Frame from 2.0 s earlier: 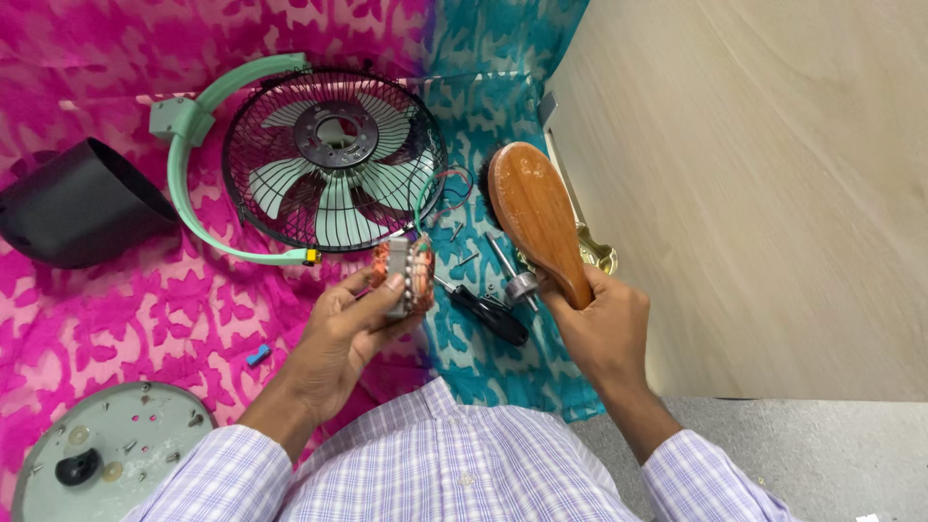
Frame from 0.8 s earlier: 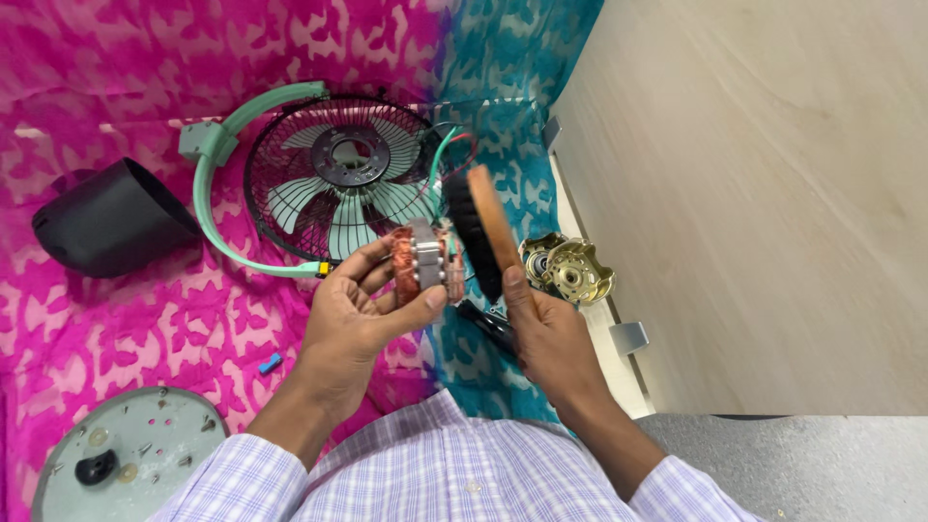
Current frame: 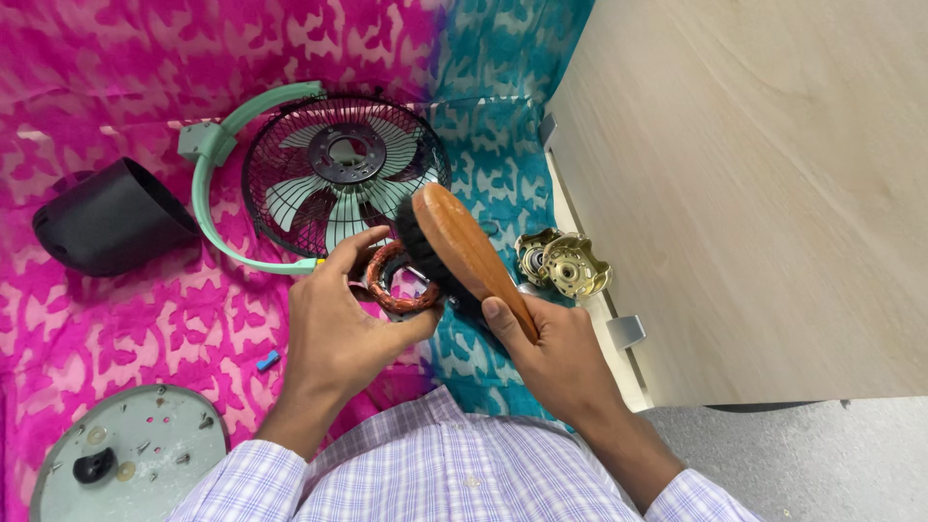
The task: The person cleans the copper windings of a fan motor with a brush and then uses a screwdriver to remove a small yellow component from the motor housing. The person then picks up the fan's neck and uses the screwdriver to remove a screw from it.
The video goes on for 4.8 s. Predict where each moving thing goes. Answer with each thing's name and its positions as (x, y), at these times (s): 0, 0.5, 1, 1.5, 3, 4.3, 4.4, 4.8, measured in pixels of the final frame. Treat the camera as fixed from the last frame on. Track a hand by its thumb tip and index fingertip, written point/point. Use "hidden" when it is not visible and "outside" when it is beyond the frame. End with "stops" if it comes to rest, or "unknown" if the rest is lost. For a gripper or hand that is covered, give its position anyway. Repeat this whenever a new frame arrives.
motor stator with copper windings: (399, 278) (405, 293) (426, 306) (451, 320) (411, 328) (379, 315) (369, 320) (393, 317)
wooden brush with black bristles: (461, 257) (461, 274) (473, 250) (504, 271) (450, 275) (440, 286) (422, 294) (442, 259)
left hand: (433, 314)/(387, 233) (429, 332)/(391, 237) (444, 344)/(397, 245) (481, 372)/(430, 240) (379, 295)/(428, 313) (329, 275)/(397, 291) (320, 275)/(388, 279) (343, 273)/(417, 299)
right hand: (490, 303)/(505, 341) (483, 319)/(509, 352) (490, 289)/(501, 341) (476, 322)/(468, 328) (483, 317)/(506, 371) (468, 327)/(499, 362) (458, 335)/(485, 360) (466, 295)/(489, 330)

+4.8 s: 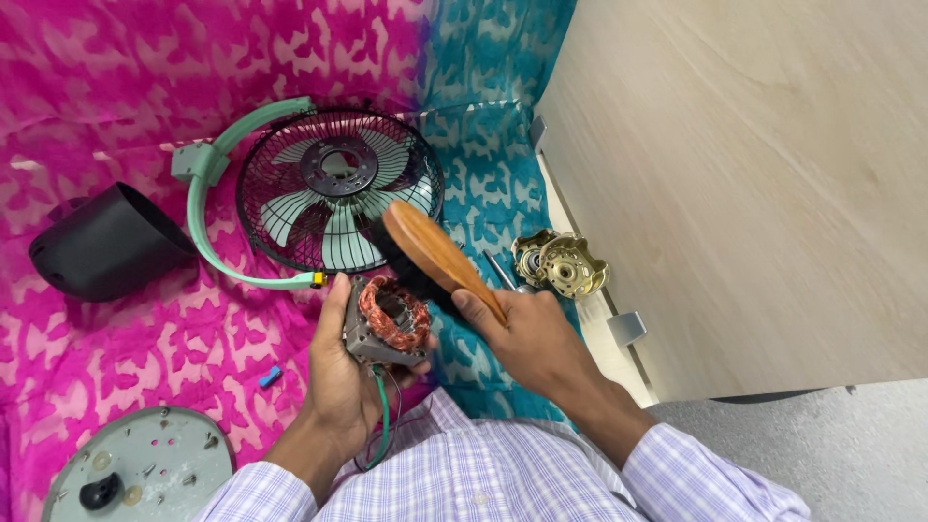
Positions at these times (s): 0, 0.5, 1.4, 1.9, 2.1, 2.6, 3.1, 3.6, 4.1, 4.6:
motor stator with copper windings: (387, 322) (351, 305) (361, 293) (376, 326) (392, 318) (386, 300) (435, 308) (444, 293) (380, 285) (374, 285)
wooden brush with black bristles: (434, 261) (427, 299) (444, 306) (488, 241) (429, 250) (421, 265) (497, 239) (501, 260) (460, 292) (432, 256)
left hand: (333, 280)/(410, 302) (297, 275)/(361, 276) (342, 263)/(363, 284) (414, 335)/(375, 309) (431, 349)/(385, 288) (431, 329)/(370, 256) (472, 352)/(420, 266) (419, 283)/(443, 304) (383, 281)/(391, 285) (404, 309)/(376, 294)
right hand: (459, 297)/(486, 330) (473, 321)/(502, 373) (499, 291)/(530, 361) (531, 237)/(531, 314) (480, 271)/(509, 341) (463, 299)/(503, 343) (445, 302)/(488, 314) (461, 286)/(454, 296) (491, 323)/(526, 355) (494, 292)/(511, 361)

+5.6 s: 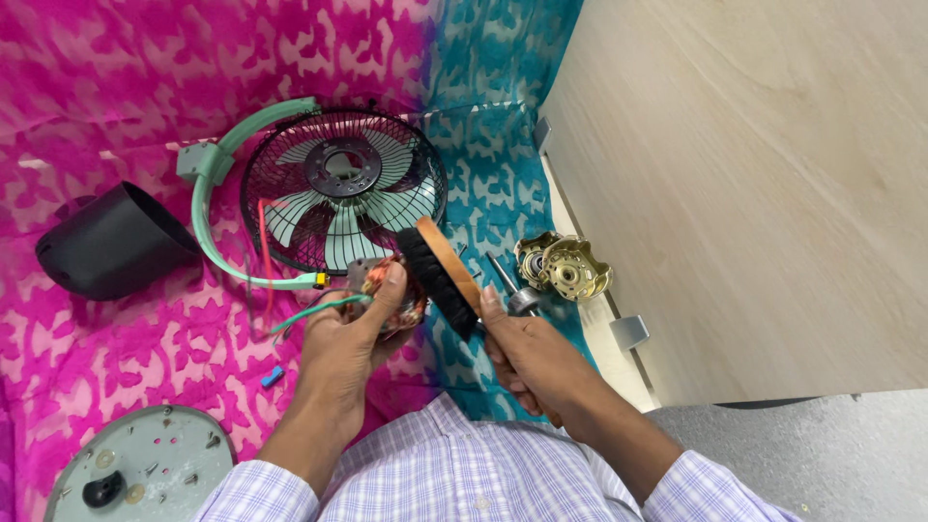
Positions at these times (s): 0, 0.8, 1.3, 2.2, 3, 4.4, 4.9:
motor stator with copper windings: (386, 293) (380, 294) (345, 310) (398, 322) (381, 319) (360, 321) (373, 342)
wooden brush with black bristles: (452, 287) (449, 282) (417, 309) (421, 251) (429, 253) (395, 257) (416, 283)
left hand: (393, 280)/(387, 289) (362, 264)/(388, 277) (328, 277)/(356, 281) (380, 318)/(418, 327) (363, 309)/(402, 315) (352, 296)/(380, 309) (356, 321)/(392, 328)
right hand: (494, 290)/(513, 362) (493, 283)/(487, 349) (456, 359)/(479, 338) (444, 289)/(473, 319) (461, 289)/(482, 324) (451, 286)/(480, 355) (462, 309)/(499, 358)

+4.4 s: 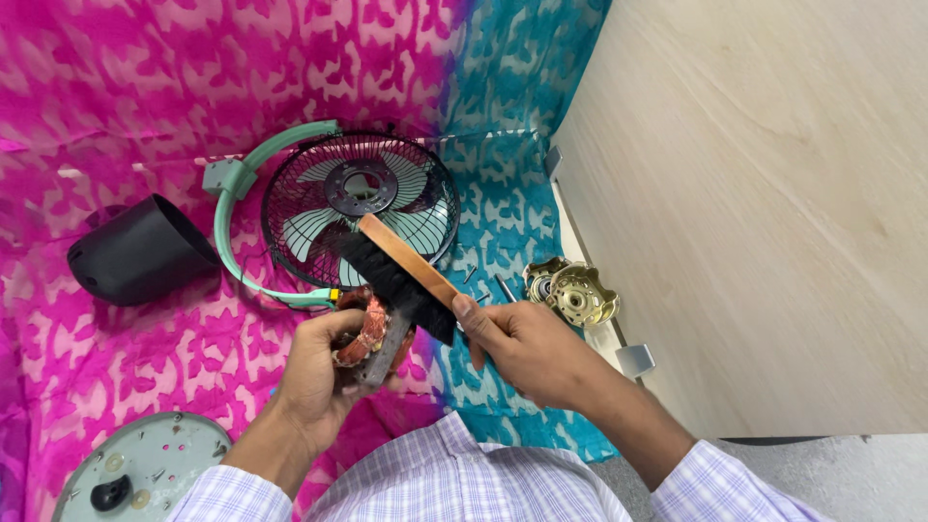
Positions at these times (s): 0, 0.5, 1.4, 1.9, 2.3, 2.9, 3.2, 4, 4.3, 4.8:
motor stator with copper windings: (373, 336) (384, 357) (384, 334) (372, 353) (397, 376) (393, 376) (394, 378) (394, 391) (400, 393) (404, 394)
wooden brush with black bristles: (410, 276) (429, 301) (439, 285) (409, 324) (421, 329) (417, 325) (429, 331) (420, 353) (436, 352) (439, 353)
left hand: (366, 312)/(393, 325) (369, 336)/(403, 344) (374, 326)/(389, 337) (417, 372)/(382, 346) (432, 401)/(394, 380) (424, 402)/(395, 363) (424, 406)/(401, 376) (435, 410)/(415, 367) (436, 421)/(418, 372) (439, 420)/(411, 381)
right hand: (465, 306)/(490, 374) (474, 328)/(509, 377) (466, 312)/(500, 360) (445, 348)/(468, 399) (447, 354)/(482, 396) (450, 346)/(478, 388) (462, 355)/(489, 392) (455, 387)/(475, 406) (463, 384)/(493, 418) (471, 383)/(507, 425)

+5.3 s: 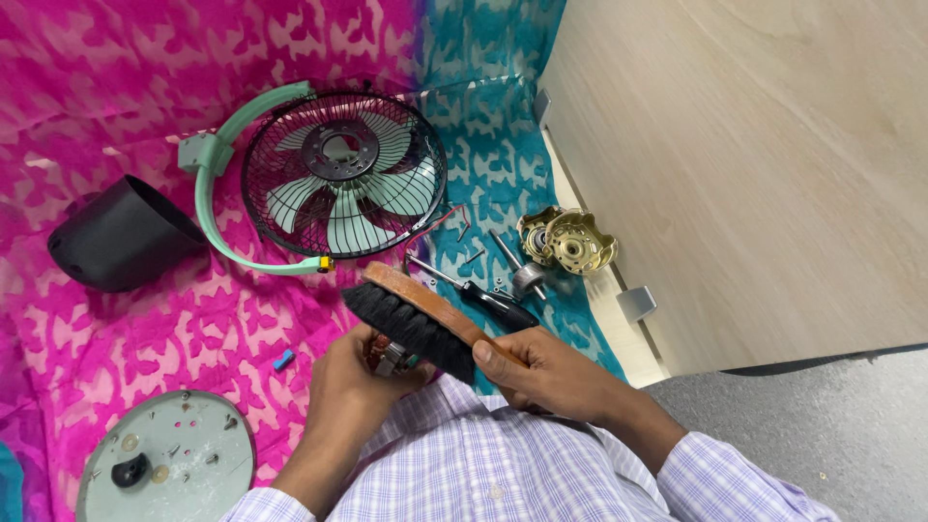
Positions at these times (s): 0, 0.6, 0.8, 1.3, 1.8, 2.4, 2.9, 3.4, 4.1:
motor stator with copper windings: (392, 355) (401, 352) (388, 344) (365, 312) (385, 296) (387, 295) (378, 320) (372, 261) (340, 324)
wooden brush with black bristles: (423, 319) (439, 304) (432, 303) (511, 261) (444, 282) (440, 267) (404, 286) (467, 293) (529, 242)
left hand: (432, 373)/(408, 345) (427, 381)/(401, 344) (422, 370)/(396, 330) (383, 326)/(356, 302) (380, 306)/(392, 307) (364, 289)/(402, 308) (375, 306)/(406, 307) (344, 267)/(389, 269) (338, 328)/(338, 334)
right hand: (467, 339)/(504, 387) (461, 334)/(502, 370) (464, 338)/(496, 372) (531, 286)/(537, 345) (485, 297)/(522, 358) (472, 296)/(507, 344) (434, 321)/(470, 336) (506, 280)/(523, 348) (499, 298)/(546, 326)

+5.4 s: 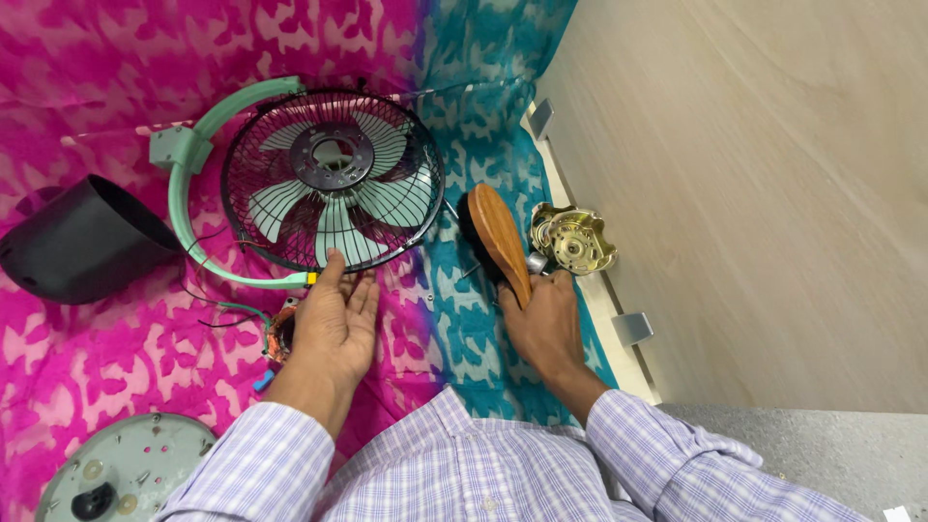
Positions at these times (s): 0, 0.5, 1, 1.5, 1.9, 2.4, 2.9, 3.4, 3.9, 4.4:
wooden brush with black bristles: (499, 244) (465, 292) (481, 325) stops
fan cage with blades and green neck: (322, 181) (315, 179) (306, 178) (307, 186) (315, 186) (312, 195) (313, 197) (294, 192) stops
black-handled screwdriver: (467, 235) (488, 266) (488, 266) hidden hidden hidden hidden hidden hidden (496, 267)
left hand: (337, 252)/(347, 260) (308, 268)/(325, 274) (285, 240)/(322, 263) (288, 267)/(333, 286) (305, 271)/(266, 300) (307, 288)/(277, 277) (307, 248)/(283, 233) (318, 231)/(283, 189) (322, 239)/(299, 196) (315, 242)/(287, 204)
right hand: (504, 289)/(523, 290) (497, 344)/(515, 333) (443, 230)/(436, 253) (392, 187)/(418, 207) (389, 197)/(406, 206) (389, 201)/(398, 205) (429, 170)/(415, 192) (450, 175)/(451, 175) (433, 214)/(456, 160) (507, 286)/(507, 257)

